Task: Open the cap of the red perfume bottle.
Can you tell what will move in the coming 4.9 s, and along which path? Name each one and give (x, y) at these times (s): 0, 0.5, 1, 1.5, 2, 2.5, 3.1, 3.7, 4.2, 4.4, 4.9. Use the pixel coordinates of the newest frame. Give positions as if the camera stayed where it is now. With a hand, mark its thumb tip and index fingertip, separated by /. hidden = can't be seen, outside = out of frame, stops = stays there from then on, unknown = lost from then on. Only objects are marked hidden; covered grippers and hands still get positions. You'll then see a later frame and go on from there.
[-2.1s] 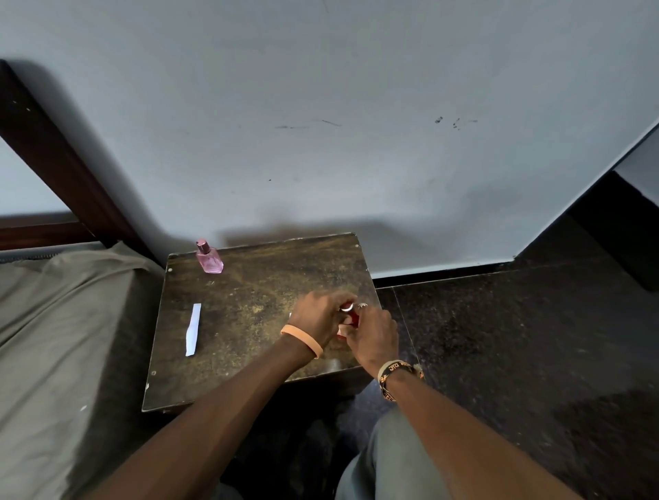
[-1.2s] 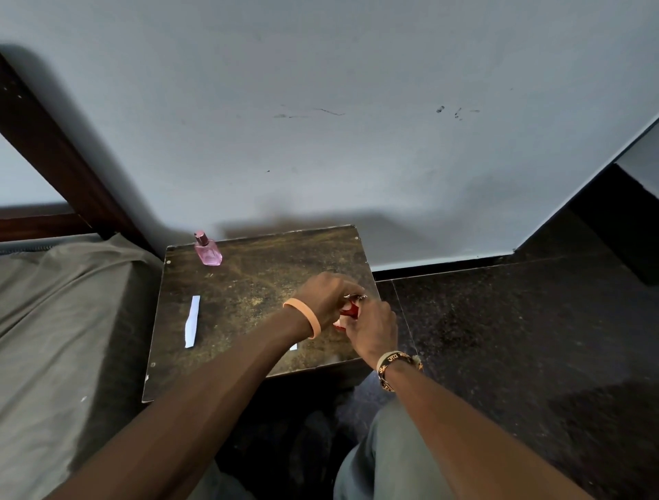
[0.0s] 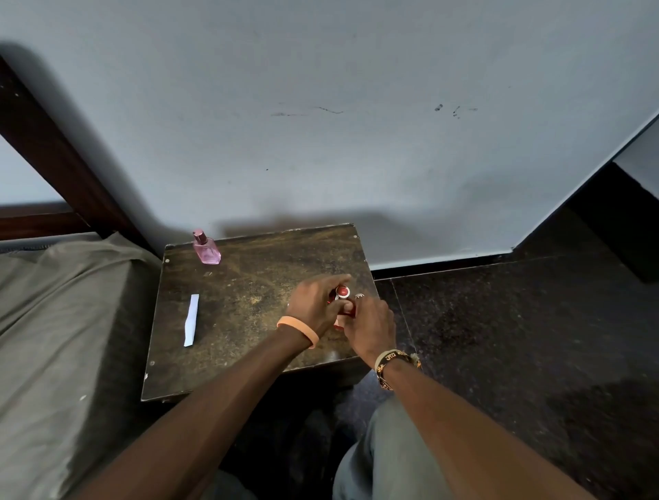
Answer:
perfume cap with red top: (343, 293) (344, 296) (342, 296) (340, 291) (344, 295) (339, 283) (246, 258) (204, 320) (210, 331) stops
left hand: (343, 301)/(348, 275) (342, 306)/(352, 286) (338, 305)/(353, 281) (342, 299)/(343, 284) (339, 301)/(346, 279) (336, 295)/(339, 275) (239, 274)/(246, 247) (199, 334)/(207, 313) (209, 339)/(213, 323) (207, 339)/(210, 320) (221, 312)/(230, 290)
right hand: (339, 311)/(345, 312) (341, 312)/(346, 308) (339, 314)/(345, 310) (338, 315)/(345, 312) (336, 319)/(343, 308) (341, 302)/(347, 274) (247, 272)/(241, 257) (209, 328)/(204, 321) (215, 340)/(211, 335) (221, 338)/(216, 329) (273, 302)/(267, 292)

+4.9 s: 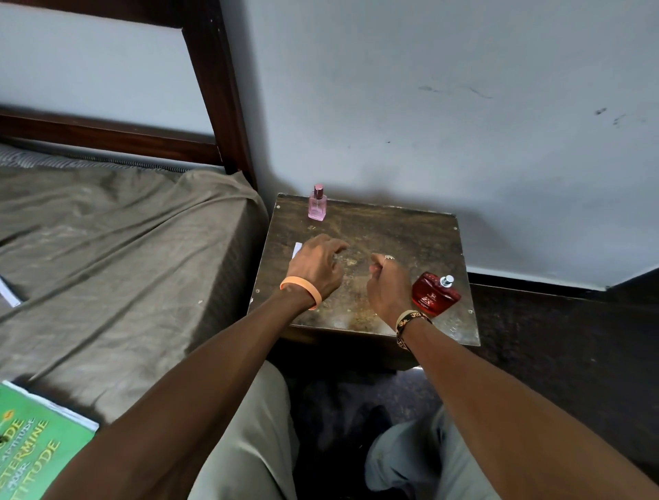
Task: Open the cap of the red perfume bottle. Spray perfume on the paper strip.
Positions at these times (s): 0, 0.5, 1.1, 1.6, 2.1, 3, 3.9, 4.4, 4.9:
red perfume bottle: (435, 295) (435, 295) (435, 295) (435, 295) (435, 295) (435, 295) (435, 260) (573, 196) hidden
white paper strip: (380, 297) (380, 297) (379, 298) (374, 292) (379, 273) (401, 297) (400, 259) (479, 215) (658, 121)
left hand: (335, 262)/(345, 245) (366, 278)/(371, 271) (379, 284)/(379, 282) (379, 276)/(380, 275) (391, 236)/(391, 251) (409, 264)/(413, 265) (403, 230)/(410, 230) (478, 148)/(497, 150) outside
right hand: (380, 267)/(373, 256) (396, 284)/(390, 273) (393, 286)/(387, 273) (384, 279)/(382, 269) (375, 260)/(396, 231) (451, 290)/(484, 262) (436, 255)/(442, 246) (581, 167)/(595, 151) unknown

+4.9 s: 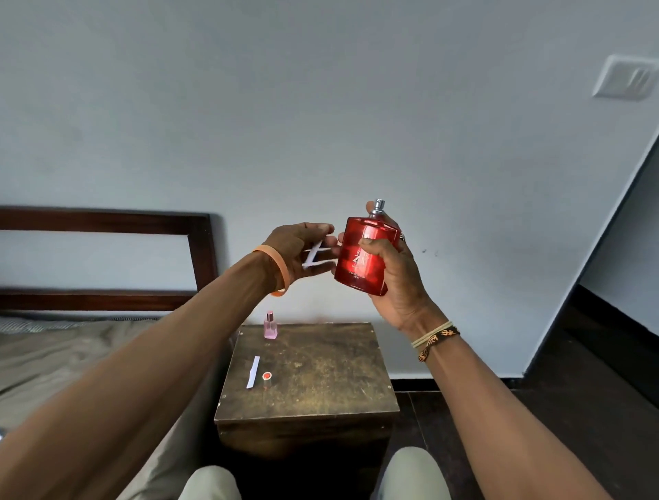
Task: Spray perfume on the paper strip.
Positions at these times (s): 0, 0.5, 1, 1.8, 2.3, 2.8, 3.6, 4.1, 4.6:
red perfume bottle: (367, 255) (402, 238) (358, 264) (326, 275) (326, 279) (324, 292) (324, 301) (319, 287) (325, 306)
white paper strip: (313, 254) (329, 233) (330, 252) (313, 255) (311, 266) (313, 272) stops
left hand: (326, 233)/(333, 232) (324, 208)/(330, 206) (325, 230)/(331, 229) (312, 240)/(316, 237) (308, 245)/(312, 242) (309, 252)/(314, 250) stops
right hand: (360, 245)/(362, 211) (412, 222)/(375, 174) (345, 273)/(346, 220) (315, 285)/(319, 241) (314, 288)/(322, 244) (314, 301)/(322, 260) (314, 311)/(320, 268) (310, 297)/(313, 255) (314, 317)/(320, 276)

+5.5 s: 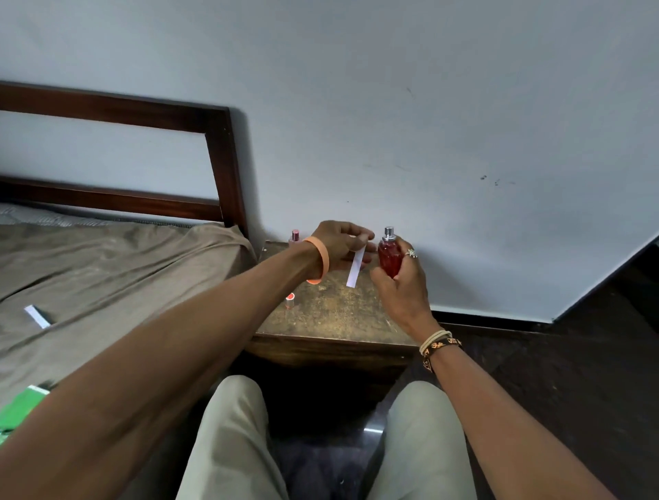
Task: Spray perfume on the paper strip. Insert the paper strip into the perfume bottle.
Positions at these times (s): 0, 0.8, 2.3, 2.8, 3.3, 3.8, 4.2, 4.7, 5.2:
red perfume bottle: (390, 256) (391, 300) (392, 311) stops
perfume cap with red top: (290, 298) (290, 298) (290, 298) (292, 295) (365, 257) (406, 272) (405, 283) (402, 286) (401, 287)
white paper strip: (356, 265) (371, 304) (259, 299) (279, 306) (350, 270) (387, 286) (388, 296) (387, 302) (385, 304)
left hand: (364, 241)/(371, 240) (374, 287)/(382, 284) (259, 280)/(263, 279) (280, 288)/(285, 285) (350, 253)/(356, 249) (392, 265)/(397, 263) (392, 278)/(398, 274) (392, 284)/(398, 281) (389, 286)/(394, 283)
right hand: (373, 264)/(378, 247) (381, 303)/(388, 287) (287, 292)/(289, 278) (293, 302)/(285, 297) (369, 266)/(361, 257) (405, 283)/(399, 271) (408, 293)/(399, 275) (403, 296)/(399, 280) (403, 297)/(398, 281)

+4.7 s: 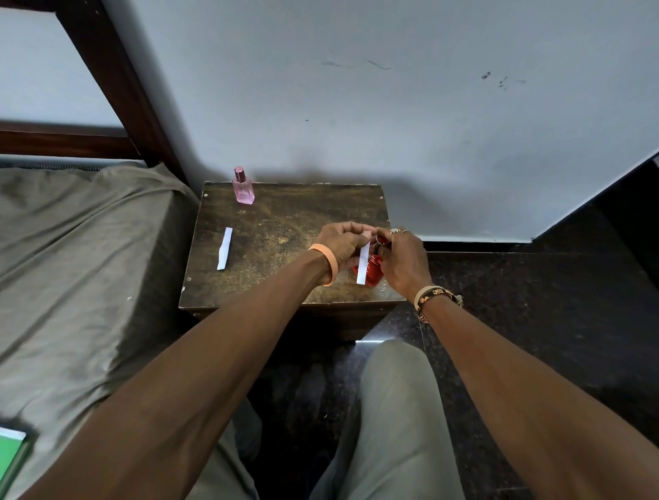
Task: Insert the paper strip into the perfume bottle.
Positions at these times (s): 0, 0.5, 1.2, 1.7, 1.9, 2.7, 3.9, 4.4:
white paper strip: (362, 263) (360, 265) (344, 262) (311, 226) (265, 212) (262, 158) (283, 233) (288, 248)
left hand: (368, 240)/(375, 235) (364, 242)/(370, 237) (348, 239)/(355, 234) (327, 194)/(329, 186) (285, 179)/(278, 162) (131, 144)/(137, 164) (215, 182)/(215, 182) (222, 182)/(222, 183)
right hand: (382, 250)/(377, 229) (381, 251)/(376, 231) (375, 253)/(382, 215) (331, 179)/(331, 200) (289, 160)/(287, 183) (294, 152)/(305, 176) (289, 202)/(297, 220) (303, 198)/(307, 213)

